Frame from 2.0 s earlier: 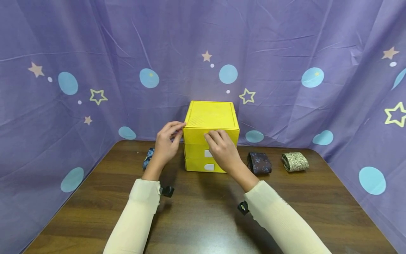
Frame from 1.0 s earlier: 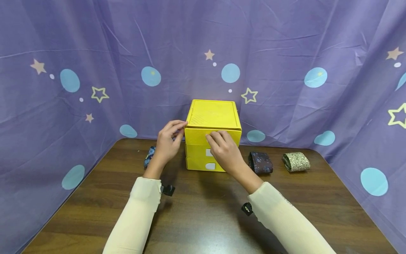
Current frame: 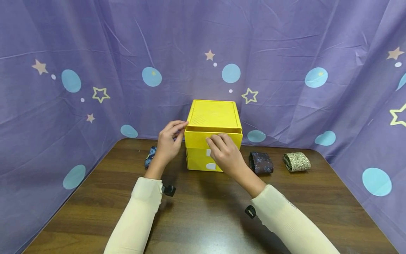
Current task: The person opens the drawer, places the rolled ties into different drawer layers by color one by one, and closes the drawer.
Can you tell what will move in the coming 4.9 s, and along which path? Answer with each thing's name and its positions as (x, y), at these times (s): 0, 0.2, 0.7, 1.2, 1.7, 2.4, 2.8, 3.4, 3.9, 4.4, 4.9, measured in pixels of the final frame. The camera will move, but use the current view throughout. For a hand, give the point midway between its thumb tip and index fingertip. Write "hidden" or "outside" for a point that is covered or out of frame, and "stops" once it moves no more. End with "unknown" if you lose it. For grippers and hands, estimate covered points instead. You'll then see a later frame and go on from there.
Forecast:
yellow plastic drawer with white handle: (213, 137) (214, 137) (213, 138) (214, 139) (214, 139) (214, 140) (214, 141) (214, 142) stops
right hand: (205, 142) (205, 142) (205, 143) (206, 146) (206, 147) (205, 149) (205, 152) (205, 155) (205, 157) (204, 159) (203, 162)

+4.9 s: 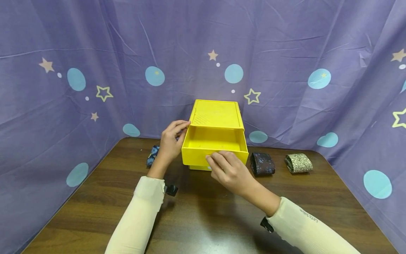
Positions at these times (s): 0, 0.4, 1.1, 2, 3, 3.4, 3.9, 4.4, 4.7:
yellow plastic drawer with white handle: (215, 145) (215, 145) (214, 147) (213, 151) (214, 153) stops
right hand: (205, 161) (205, 162) (203, 168) (200, 176) (202, 183) (202, 184) (209, 185) (255, 163) (275, 157)

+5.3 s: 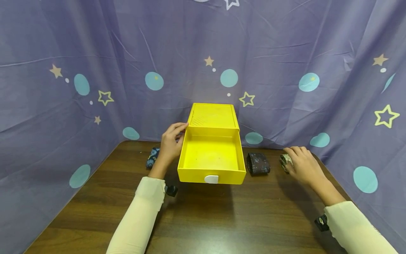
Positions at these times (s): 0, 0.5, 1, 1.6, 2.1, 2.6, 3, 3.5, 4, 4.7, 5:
green floral rolled tie: (291, 163) (291, 163) (290, 162) (289, 161) (289, 160) (288, 158) (288, 155) (286, 138) (280, 126) (258, 121) (250, 122)
right hand: (282, 155) (285, 160) (287, 163) (285, 162) (285, 161) (282, 161) (281, 156) (281, 142) (276, 127) (256, 120) (250, 121)

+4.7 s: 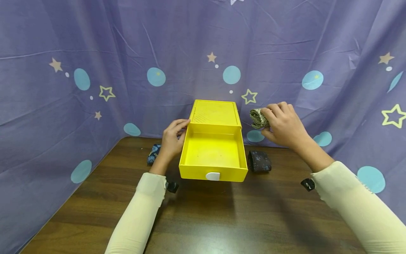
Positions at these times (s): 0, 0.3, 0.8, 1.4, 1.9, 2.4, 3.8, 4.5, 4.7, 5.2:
green floral rolled tie: (261, 118) (254, 119) (239, 123) (220, 137) (214, 143) (214, 149) stops
right hand: (259, 118) (252, 118) (237, 122) (218, 136) (210, 143) (206, 154) (200, 161) (195, 176) (197, 177) (197, 181)

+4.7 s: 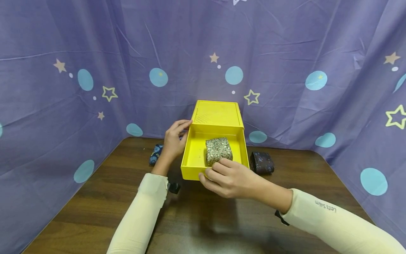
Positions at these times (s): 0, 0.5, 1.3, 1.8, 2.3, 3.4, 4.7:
yellow plastic drawer with white handle: (216, 153) (216, 153) (216, 153) (216, 151) (216, 150) (217, 148) (218, 144)
right hand: (199, 178) (199, 181) (204, 180) (203, 177) (203, 175) (203, 167) (205, 159)

